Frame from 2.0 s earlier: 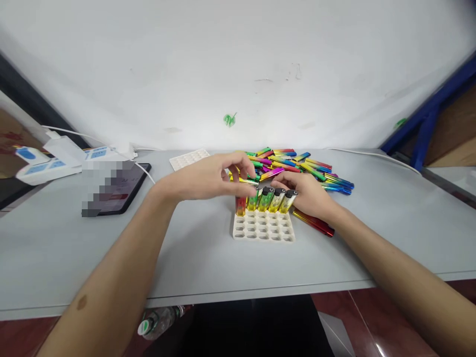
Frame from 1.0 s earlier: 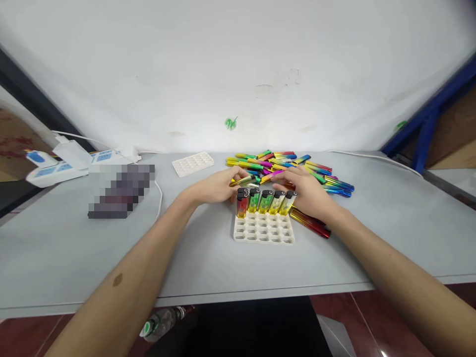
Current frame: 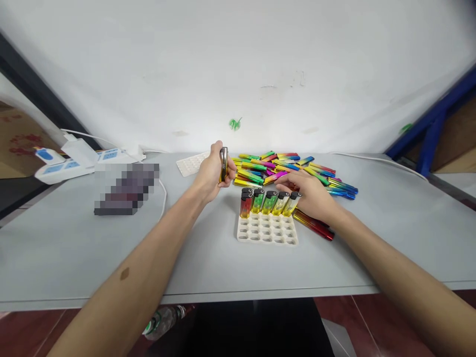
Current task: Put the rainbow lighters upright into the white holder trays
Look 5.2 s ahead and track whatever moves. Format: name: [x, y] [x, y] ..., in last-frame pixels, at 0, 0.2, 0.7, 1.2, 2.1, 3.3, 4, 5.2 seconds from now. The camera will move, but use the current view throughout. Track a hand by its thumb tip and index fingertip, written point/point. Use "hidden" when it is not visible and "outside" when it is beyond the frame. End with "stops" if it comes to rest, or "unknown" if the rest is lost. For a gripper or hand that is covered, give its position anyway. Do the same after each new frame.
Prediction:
silver and gold lighter: [224, 165] [220, 163] [226, 163] [227, 162] [257, 168] [258, 203] [259, 204] [253, 205]
left hand: [221, 141]/[231, 164] [218, 140]/[224, 162] [224, 144]/[230, 166] [228, 148]/[233, 160] [260, 160]/[255, 152] [262, 205]/[263, 200] [275, 196]/[262, 200] [260, 185]/[258, 184]
right hand: [280, 186]/[275, 189] [280, 186]/[275, 190] [280, 186]/[276, 189] [279, 187]/[276, 190] [279, 187]/[275, 190] [297, 215]/[291, 179] [288, 191]/[284, 176] [281, 200]/[273, 191]

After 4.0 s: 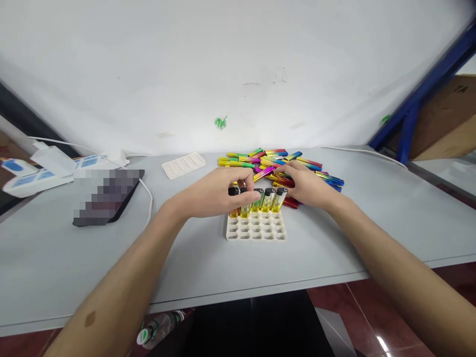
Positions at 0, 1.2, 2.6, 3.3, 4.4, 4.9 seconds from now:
red and gold lighter: hidden [260, 186] [255, 180] [216, 165] [217, 166] [210, 158]
left hand: [260, 194]/[249, 199] [248, 183]/[246, 183] [253, 183]/[255, 181] [222, 149]/[227, 160] [218, 146]/[225, 162] [204, 133]/[215, 152]
right hand: [277, 188]/[272, 173] [270, 197]/[262, 188] [262, 183]/[257, 175] [277, 170]/[274, 174] [266, 185]/[264, 184] [263, 195]/[255, 191]

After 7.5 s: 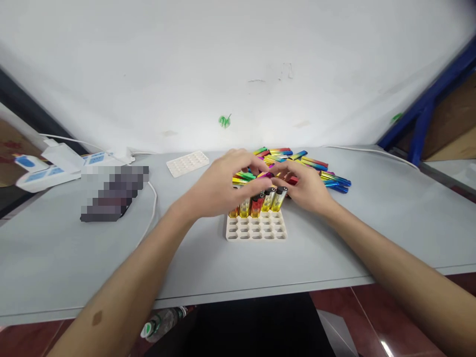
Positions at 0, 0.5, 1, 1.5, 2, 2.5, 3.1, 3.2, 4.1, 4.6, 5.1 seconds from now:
magenta and gold lighter: [268, 176] [256, 178] [229, 164] [218, 163] [213, 162] [213, 162] [208, 160] [211, 159] [226, 143] [277, 172] [272, 200]
left hand: [270, 183]/[268, 175] [256, 181]/[256, 184] [236, 159]/[228, 161] [236, 159]/[223, 160] [211, 142]/[215, 162] [209, 142]/[216, 159] [199, 138]/[210, 161] [206, 141]/[211, 159] [225, 139]/[224, 135] [273, 172]/[288, 162] [277, 200]/[280, 201]
right hand: [271, 180]/[269, 174] [265, 180]/[266, 174] [272, 174]/[272, 168] [279, 193]/[277, 191] [278, 194]/[276, 191] [278, 193]/[274, 189] [281, 191]/[274, 187] [280, 191]/[274, 187] [279, 171]/[279, 167] [284, 162]/[281, 163] [280, 166]/[281, 164]

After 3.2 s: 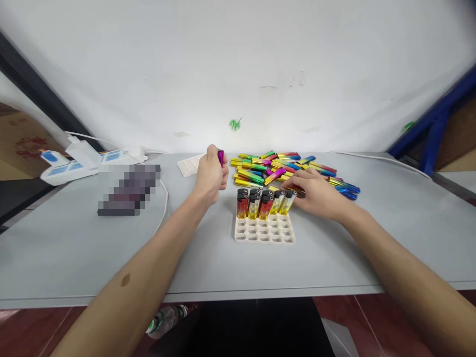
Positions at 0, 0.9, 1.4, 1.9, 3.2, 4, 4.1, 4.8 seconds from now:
magenta and gold lighter: [221, 161] [238, 146] [289, 176] [282, 204] [278, 206] stops
red and gold lighter: hidden [298, 172] hidden hidden [272, 174] [218, 157] [220, 170] [220, 164]
left hand: [219, 144]/[223, 162] [239, 143]/[239, 140] [287, 177]/[301, 168] [288, 204]/[290, 205] [272, 178]/[273, 176] [231, 144]/[233, 161] [217, 141]/[233, 162] [217, 143]/[227, 168]
right hand: [288, 195]/[282, 191] [288, 176]/[288, 172] [295, 167]/[290, 167] [290, 171]/[290, 169] [289, 174]/[287, 169] [292, 175]/[289, 176] [290, 178]/[289, 180] [290, 180]/[288, 182]

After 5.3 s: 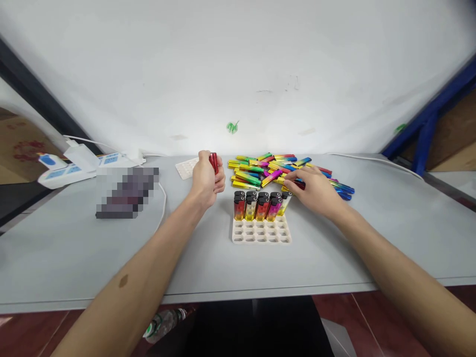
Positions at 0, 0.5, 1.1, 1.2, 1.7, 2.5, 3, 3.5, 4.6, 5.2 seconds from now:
red and gold lighter: [214, 166] [224, 169] [220, 153] [224, 150] [288, 186] [284, 209] stops
red and gold lighter: hidden hidden hidden hidden hidden hidden [288, 185] [265, 187] [223, 168] [219, 163]
left hand: [212, 150]/[219, 164] [224, 154]/[228, 169] [228, 145]/[226, 151] [234, 146]/[233, 146] [291, 185]/[294, 170] [293, 203]/[288, 202] [250, 156]/[255, 168] [257, 184]/[259, 180] [232, 168]/[234, 163] [218, 140]/[225, 157]
right hand: [286, 181]/[284, 183] [285, 182]/[284, 185] [287, 186]/[289, 184] [287, 187]/[288, 185] [288, 187]/[288, 186] [286, 188]/[286, 186] [290, 188]/[284, 188] [278, 182]/[273, 183] [284, 180]/[284, 184] [283, 181]/[283, 187]

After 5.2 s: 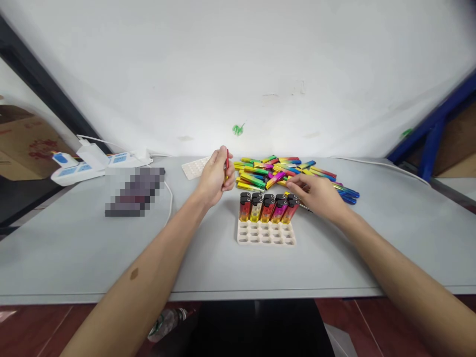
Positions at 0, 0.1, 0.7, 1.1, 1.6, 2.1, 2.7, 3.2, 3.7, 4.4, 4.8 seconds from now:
red and gold lighter: [226, 165] [224, 166] [221, 164] [222, 165] [224, 165] [231, 167] [252, 211] [246, 212] stops
silver and gold lighter: hidden hidden hidden hidden hidden hidden hidden hidden hidden [290, 180] [267, 179]
left hand: [226, 142]/[232, 159] [220, 140]/[233, 162] [220, 149]/[225, 162] [220, 146]/[227, 168] [222, 147]/[231, 161] [245, 163]/[243, 158] [261, 211]/[257, 203] [253, 211]/[247, 205] [255, 211]/[249, 205] [257, 218]/[247, 206] [258, 177]/[260, 175]
right hand: [287, 184]/[287, 189] [287, 184]/[287, 189] [287, 187]/[285, 189] [286, 187]/[285, 190] [288, 188]/[285, 190] [290, 196]/[285, 193] [287, 194]/[285, 191] [289, 196]/[285, 192] [290, 201]/[288, 197] [289, 183]/[281, 175] [281, 183]/[277, 176]

